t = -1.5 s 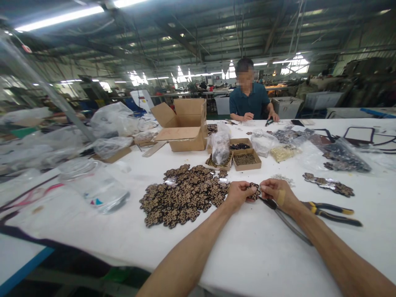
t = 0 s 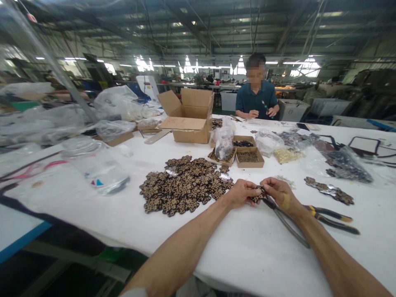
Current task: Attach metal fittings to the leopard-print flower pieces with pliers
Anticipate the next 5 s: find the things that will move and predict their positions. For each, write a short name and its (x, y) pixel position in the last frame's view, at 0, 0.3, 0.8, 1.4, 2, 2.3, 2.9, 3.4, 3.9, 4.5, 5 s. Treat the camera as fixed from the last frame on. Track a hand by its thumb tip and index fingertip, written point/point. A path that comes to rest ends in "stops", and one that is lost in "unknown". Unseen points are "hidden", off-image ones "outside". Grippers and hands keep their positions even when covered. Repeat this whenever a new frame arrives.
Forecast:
leopard-print flower piece: (258, 194) (258, 195) (256, 196) (259, 191) (259, 191) (257, 189) (251, 180) (251, 185) (256, 188) stops
left hand: (263, 192)/(262, 194) (263, 193)/(262, 195) (265, 191)/(261, 193) (260, 190)/(262, 190) (259, 189)/(261, 190) (258, 188)/(259, 189) (253, 180)/(255, 181) (254, 185)/(255, 186) (259, 189)/(260, 190) stops
right hand: (264, 187)/(263, 188) (265, 188)/(264, 190) (267, 191)/(266, 193) (263, 190)/(266, 193) (262, 190)/(264, 193) (261, 185)/(261, 190) (292, 188)/(292, 189) (287, 189)/(289, 192) (267, 187)/(268, 189) (265, 189)/(266, 192) (262, 188)/(265, 193)

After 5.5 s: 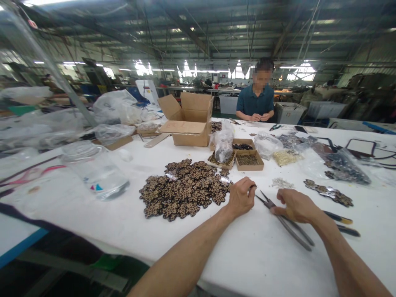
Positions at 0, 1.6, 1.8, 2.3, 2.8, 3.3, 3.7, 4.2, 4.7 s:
yellow and black pliers: (334, 220) (314, 211) (284, 211) (261, 187) (260, 187) (262, 192) (266, 190) (268, 192) (258, 191)
leopard-print flower piece: (252, 188) (243, 184) (242, 185) (244, 180) (252, 190) (257, 193) (254, 191) (244, 183) (242, 183)
left hand: (254, 188)/(256, 189) (244, 185)/(246, 185) (244, 185)/(246, 185) (248, 181)/(249, 183) (255, 189)/(257, 188) (257, 193)/(261, 192) (257, 191)/(258, 191) (248, 184)/(250, 184) (245, 184)/(247, 184)
right hand: (273, 208)/(280, 201) (305, 186)/(298, 186) (287, 186)/(283, 188) (267, 189)/(265, 178) (264, 187)/(264, 187) (260, 190)/(263, 189) (266, 184)/(267, 186) (272, 192)/(275, 192) (271, 192)/(267, 177)

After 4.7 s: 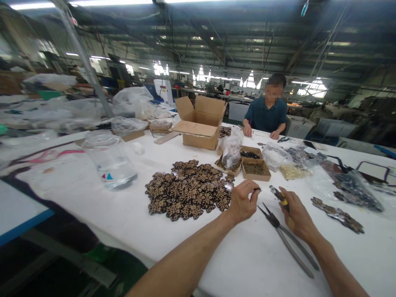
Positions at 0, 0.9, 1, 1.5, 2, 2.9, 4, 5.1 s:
leopard-print flower piece: (256, 191) (260, 193) (260, 193) (259, 194) (259, 195) (260, 197) (259, 197) (208, 186)
left hand: (259, 192)/(261, 192) (263, 196)/(265, 196) (263, 196)/(264, 196) (262, 197)/(264, 197) (261, 197)/(263, 198) (262, 198)/(264, 199) (262, 198)/(265, 199) (215, 193)/(214, 192)
right hand: (282, 205)/(280, 188) (284, 206)/(276, 187) (285, 206)/(277, 187) (286, 206)/(276, 189) (284, 205)/(277, 194) (283, 205)/(278, 196) (282, 203)/(278, 199) unknown

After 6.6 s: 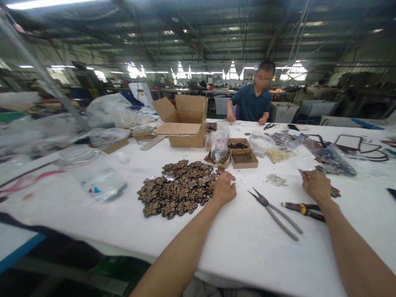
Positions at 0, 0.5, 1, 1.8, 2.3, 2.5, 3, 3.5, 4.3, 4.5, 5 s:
leopard-print flower piece: (305, 174) (276, 176) (233, 177) (223, 188) (227, 186) (237, 190) (243, 192) (246, 194) (245, 195) (246, 195) (243, 200)
left hand: (233, 183)/(236, 180) (241, 187)/(243, 190) (233, 174)/(234, 178) (223, 183)/(224, 179) (230, 183)/(229, 178) (241, 186)/(239, 181) (250, 189)/(248, 186) (249, 190)/(247, 187) (248, 191)/(244, 188) (247, 192)/(244, 189) (247, 196)/(244, 193)
right hand: (303, 175)/(303, 175) (280, 179)/(279, 170) (242, 187)/(243, 187) (229, 199)/(230, 199) (239, 188)/(242, 188) (249, 185)/(251, 182) (251, 184)/(251, 181) (250, 185)/(249, 186) (249, 188)/(247, 187) (249, 189)/(248, 189) (249, 194)/(246, 193)

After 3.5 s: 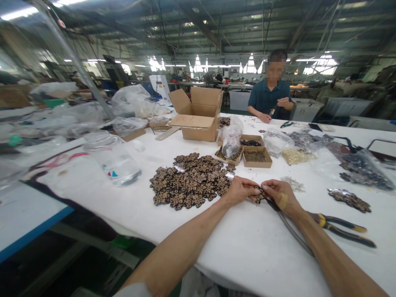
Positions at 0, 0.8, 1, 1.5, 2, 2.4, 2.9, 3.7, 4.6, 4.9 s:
leopard-print flower piece: (258, 196) (258, 196) (258, 197) (254, 202) (250, 198) (249, 195) (251, 195) (249, 186) (248, 193) (250, 194)
left hand: (263, 192)/(260, 188) (261, 193)/(257, 189) (261, 195)/(257, 190) (260, 199)/(256, 194) (260, 195)/(257, 195) (259, 194)/(256, 193) (259, 191)/(256, 192) (257, 182)/(255, 184) (257, 190)/(252, 192) (258, 192)/(257, 192)
right hand: (263, 187)/(262, 187) (263, 190)/(260, 188) (263, 192)/(261, 190) (262, 197)/(259, 195) (259, 193)/(258, 192) (261, 193)/(259, 194) (260, 190)/(260, 192) (307, 187)/(308, 188) (280, 186)/(282, 190) (263, 191)/(263, 195)

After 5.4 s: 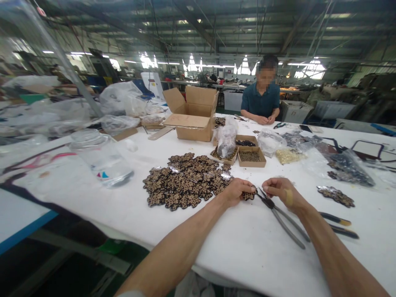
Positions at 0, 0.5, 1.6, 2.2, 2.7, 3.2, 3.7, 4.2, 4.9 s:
yellow and black pliers: (327, 221) (327, 221) (317, 223) (266, 182) (261, 188) (264, 185) (272, 180) (267, 183) (262, 184)
leopard-print flower piece: (249, 194) (250, 195) (238, 197) (239, 189) (245, 193) (246, 196) (243, 189) (240, 180) (239, 178)
left hand: (257, 191)/(256, 191) (259, 193)/(258, 192) (246, 193)/(244, 193) (246, 186)/(243, 187) (252, 190)/(248, 191) (254, 192)/(252, 192) (250, 183)/(249, 184) (246, 177)/(245, 177) (245, 179)/(247, 180)
right hand: (263, 188)/(263, 190) (262, 191)/(264, 192) (315, 222)/(316, 217) (257, 187)/(261, 181) (257, 191)/(257, 186) (257, 191)/(258, 186) (264, 182)/(264, 184) (268, 191)/(264, 174) (269, 194)/(260, 175)

